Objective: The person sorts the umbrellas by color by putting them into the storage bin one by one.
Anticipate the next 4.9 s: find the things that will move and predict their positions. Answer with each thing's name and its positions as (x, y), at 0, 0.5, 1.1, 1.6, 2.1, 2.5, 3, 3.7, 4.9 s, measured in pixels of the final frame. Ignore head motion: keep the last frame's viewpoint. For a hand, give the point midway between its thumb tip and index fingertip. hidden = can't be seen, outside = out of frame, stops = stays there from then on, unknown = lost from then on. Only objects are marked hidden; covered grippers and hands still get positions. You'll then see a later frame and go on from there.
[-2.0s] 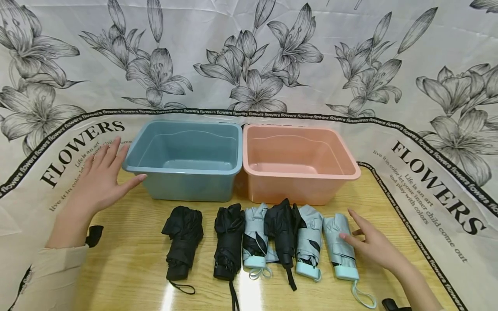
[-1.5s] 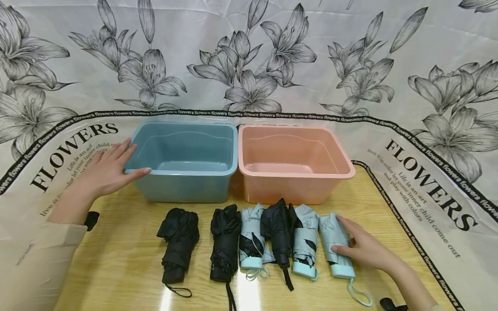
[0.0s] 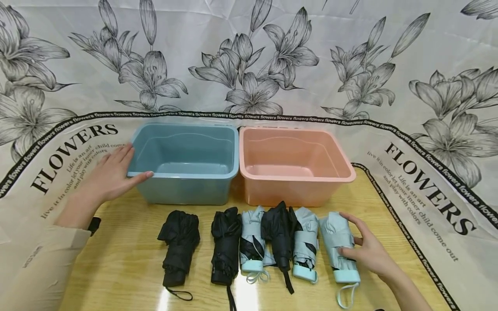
light blue folded umbrella: (339, 245) (341, 221) (323, 170) (299, 143) (271, 147) (260, 155) (254, 164) stops
right hand: (345, 229) (351, 206) (337, 157) (313, 131) (281, 137) (267, 149) (262, 162) (258, 163) (319, 168)

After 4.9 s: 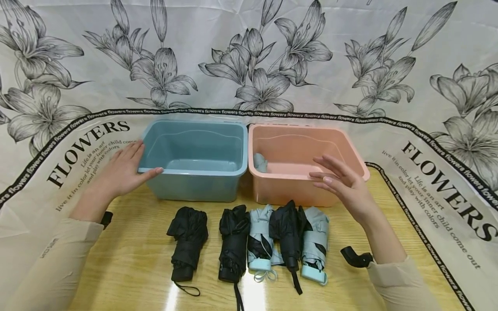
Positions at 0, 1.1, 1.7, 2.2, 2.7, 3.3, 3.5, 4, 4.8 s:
light blue folded umbrella: (315, 243) (315, 243) (314, 243) (314, 243) (324, 236) (334, 211) (335, 199) (323, 153) (290, 141)
right hand: (331, 168) (325, 223) (317, 226) (317, 226) (329, 218) (344, 194) (347, 183) (336, 138) (297, 128)

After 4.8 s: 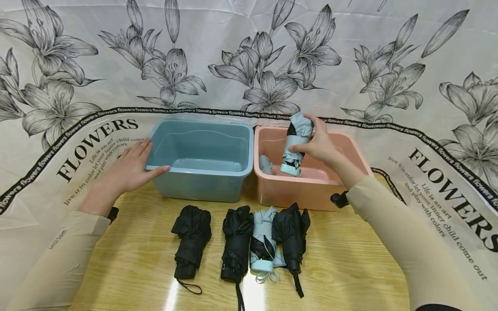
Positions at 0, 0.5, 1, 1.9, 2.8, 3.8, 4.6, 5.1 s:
light blue folded umbrella: (296, 143) (284, 156) (280, 163) (283, 166) stops
right hand: (304, 131) (289, 151) (289, 163) (286, 162) (318, 150) (323, 207) (298, 221) (293, 222)

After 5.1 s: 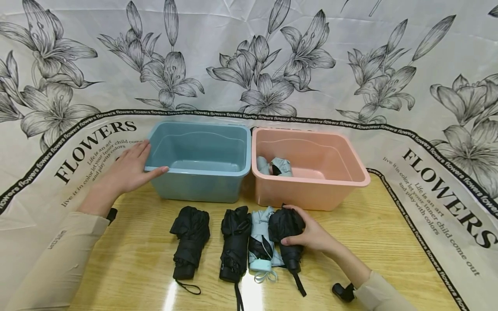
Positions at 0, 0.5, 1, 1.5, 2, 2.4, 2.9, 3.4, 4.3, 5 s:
black folded umbrella: (288, 235) (289, 234) (283, 225) (274, 201) (253, 146) (229, 118) (212, 126) (202, 148) (190, 160) (190, 161)
right hand: (290, 222) (291, 220) (286, 210) (280, 186) (263, 131) (239, 107) (222, 117) (209, 141) (202, 157) (207, 150)

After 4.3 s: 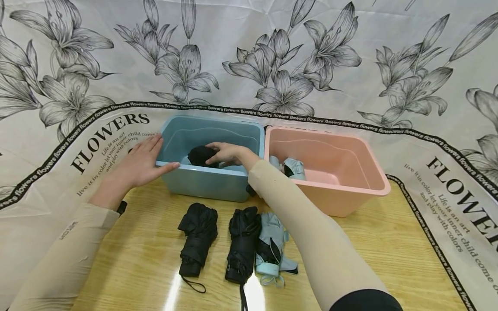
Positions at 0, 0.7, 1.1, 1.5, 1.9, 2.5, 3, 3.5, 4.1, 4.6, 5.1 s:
light blue folded umbrella: (271, 243) (271, 243) (271, 243) (271, 243) (271, 243) (271, 243) (271, 243) (274, 245) (273, 245) (274, 245) (280, 246)
right hand: (214, 154) (219, 147) (232, 142) (257, 150) (274, 179) (287, 210) (285, 229) (283, 233) (279, 231) (282, 228) (288, 231)

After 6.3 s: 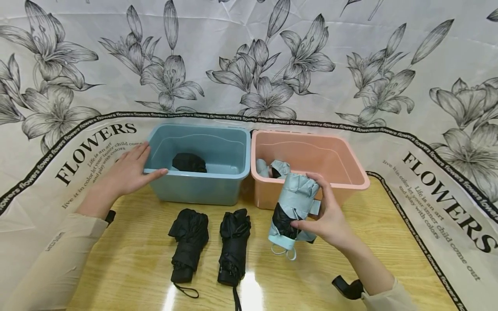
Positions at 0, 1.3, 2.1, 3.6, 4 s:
light blue folded umbrella: (293, 210) (322, 150) (303, 164) (311, 174) (311, 174)
right hand: (307, 198) (333, 138) (309, 163) (314, 162) (317, 158)

